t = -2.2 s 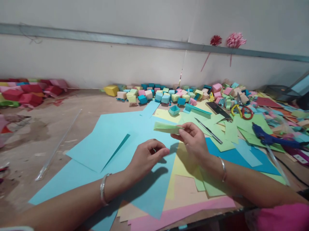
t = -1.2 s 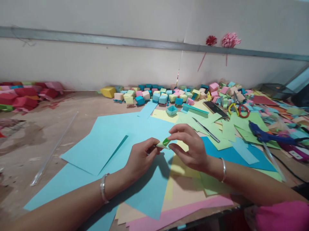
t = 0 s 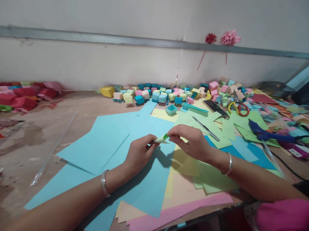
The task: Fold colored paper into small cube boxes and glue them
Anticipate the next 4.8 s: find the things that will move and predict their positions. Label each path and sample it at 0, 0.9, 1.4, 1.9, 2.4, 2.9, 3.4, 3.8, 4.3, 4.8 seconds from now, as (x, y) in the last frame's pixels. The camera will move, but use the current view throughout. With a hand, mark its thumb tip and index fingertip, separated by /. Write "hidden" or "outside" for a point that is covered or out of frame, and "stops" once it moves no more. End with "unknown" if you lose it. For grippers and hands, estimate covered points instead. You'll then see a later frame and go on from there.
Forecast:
folded light green paper: (162, 139) (165, 141) (163, 145) (163, 144) (164, 147) (164, 155) (162, 157) (164, 160) (165, 154) (164, 147)
left hand: (155, 144)/(158, 145) (159, 148)/(159, 151) (163, 154)/(163, 158) (163, 154)/(162, 159) (166, 153)/(163, 152) (165, 147)/(163, 150) (164, 146)/(164, 151) (165, 146)/(164, 152) (167, 149)/(166, 152) (162, 148)/(162, 143)
right hand: (172, 138)/(168, 138) (170, 142)/(165, 137) (167, 145)/(167, 138) (168, 144)/(168, 148) (170, 147)/(170, 151) (167, 148)/(170, 154) (168, 144)/(167, 148) (169, 144)/(169, 149) (169, 140)/(171, 144) (173, 136)/(169, 135)

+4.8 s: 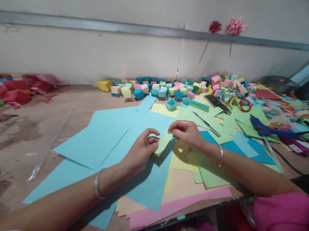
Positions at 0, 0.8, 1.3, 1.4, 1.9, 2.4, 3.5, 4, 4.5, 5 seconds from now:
folded light green paper: (164, 142) (163, 141) (163, 148) (164, 147) (165, 146) (161, 148) (163, 148) (158, 150) (163, 147) (162, 147)
left hand: (161, 144)/(161, 138) (158, 138)/(159, 141) (156, 146)/(160, 147) (156, 146)/(161, 149) (157, 147)/(161, 149) (153, 151)/(153, 153) (154, 152)/(151, 157) (156, 151)/(151, 159) (155, 151)/(150, 159) (153, 152)/(153, 155)
right hand: (173, 132)/(169, 131) (168, 137)/(167, 139) (168, 139)/(168, 139) (169, 138)/(169, 138) (169, 139)/(170, 139) (171, 149)/(172, 152) (181, 160)/(181, 166) (169, 162)/(167, 163) (176, 153)/(175, 156) (174, 144)/(169, 143)

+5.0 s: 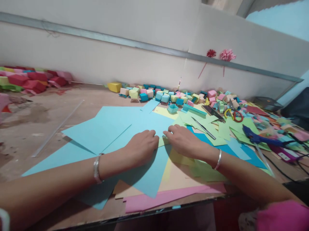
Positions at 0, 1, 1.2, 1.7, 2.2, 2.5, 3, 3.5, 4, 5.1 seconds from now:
folded light green paper: (162, 141) (159, 127) (159, 125) (158, 128) (159, 129) (159, 130) stops
left hand: (154, 144)/(153, 148) (160, 126)/(161, 129) (159, 126)/(162, 126) (156, 124)/(159, 125) (158, 125)/(161, 125) (159, 126)/(160, 129) (157, 125)/(158, 127) (158, 125)/(160, 124) (153, 128)/(153, 117) (146, 129)/(152, 118)
right hand: (173, 139)/(169, 139) (168, 135)/(165, 136) (171, 132)/(166, 132) (166, 133)/(166, 132) (167, 130)/(168, 128) (167, 131)/(165, 132) (177, 126)/(172, 126) (171, 124)/(171, 119) (167, 130)/(166, 128) (171, 128)/(168, 121)

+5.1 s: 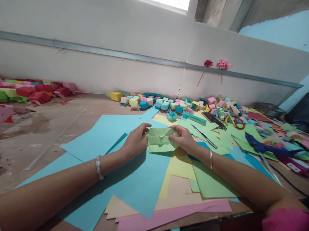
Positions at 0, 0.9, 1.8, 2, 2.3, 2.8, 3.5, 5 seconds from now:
folded light green paper: (161, 140) (160, 144) (160, 146) (161, 147) (160, 148) (160, 146) (161, 147) (157, 146)
left hand: (145, 138)/(151, 127) (147, 140)/(154, 141) (150, 141)/(155, 142) (151, 141)/(156, 144) (153, 141)/(157, 145) (156, 143)/(158, 142) (155, 144)/(156, 145) (138, 145)/(139, 152)
right hand: (171, 137)/(167, 130) (171, 138)/(170, 141) (168, 139)/(168, 142) (168, 139)/(167, 143) (165, 143)/(166, 143) (165, 138)/(164, 141) (164, 140)/(168, 141) (171, 141)/(168, 143)

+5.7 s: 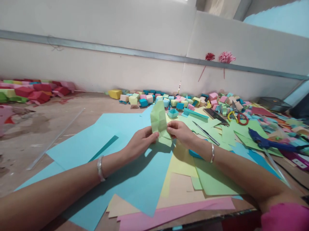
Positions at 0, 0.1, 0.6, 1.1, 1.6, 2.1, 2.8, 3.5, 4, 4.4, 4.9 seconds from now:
folded light green paper: (160, 124) (157, 129) (157, 138) (157, 140) (160, 144) (161, 150) (161, 149) (159, 145) (162, 135) (155, 131) (158, 142)
left hand: (159, 133)/(161, 135) (157, 133)/(161, 134) (157, 136)/(154, 141) (155, 134)/(153, 136) (154, 141)/(155, 142) (155, 145)/(158, 146) (151, 147)/(151, 150) (146, 146)/(143, 148) (154, 137)/(155, 137) (158, 134)/(158, 129) (159, 144)/(162, 136)
right hand: (166, 130)/(167, 131) (164, 135)/(164, 134) (170, 129)/(163, 133) (172, 142)/(168, 147) (168, 137)/(167, 140) (170, 141)/(171, 144) (172, 145)/(174, 148) (175, 144)/(175, 147) (174, 133)/(173, 135) (169, 133)/(167, 132) (166, 135)/(167, 135)

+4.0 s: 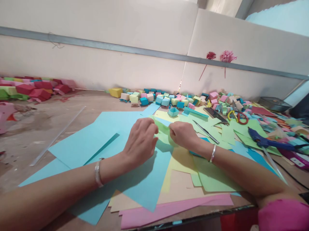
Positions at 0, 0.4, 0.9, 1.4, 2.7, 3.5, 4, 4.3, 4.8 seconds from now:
folded light green paper: (163, 133) (156, 129) (158, 140) (159, 142) (166, 140) (165, 146) (165, 149) (167, 153) (167, 154)
left hand: (154, 135)/(156, 135) (159, 132)/(159, 128) (159, 142)/(163, 135) (161, 141)/(162, 134) (161, 132)/(162, 133) (161, 134)/(158, 134) (163, 137)/(160, 137) (161, 136)/(165, 134) (160, 135)/(159, 138)
right hand: (174, 131)/(173, 134) (169, 132)/(168, 130) (166, 134)/(167, 133) (165, 135)/(165, 136) (165, 131)/(163, 130) (162, 134)/(161, 135) (164, 136)/(163, 139) (164, 135)/(164, 138) (162, 138)/(164, 139)

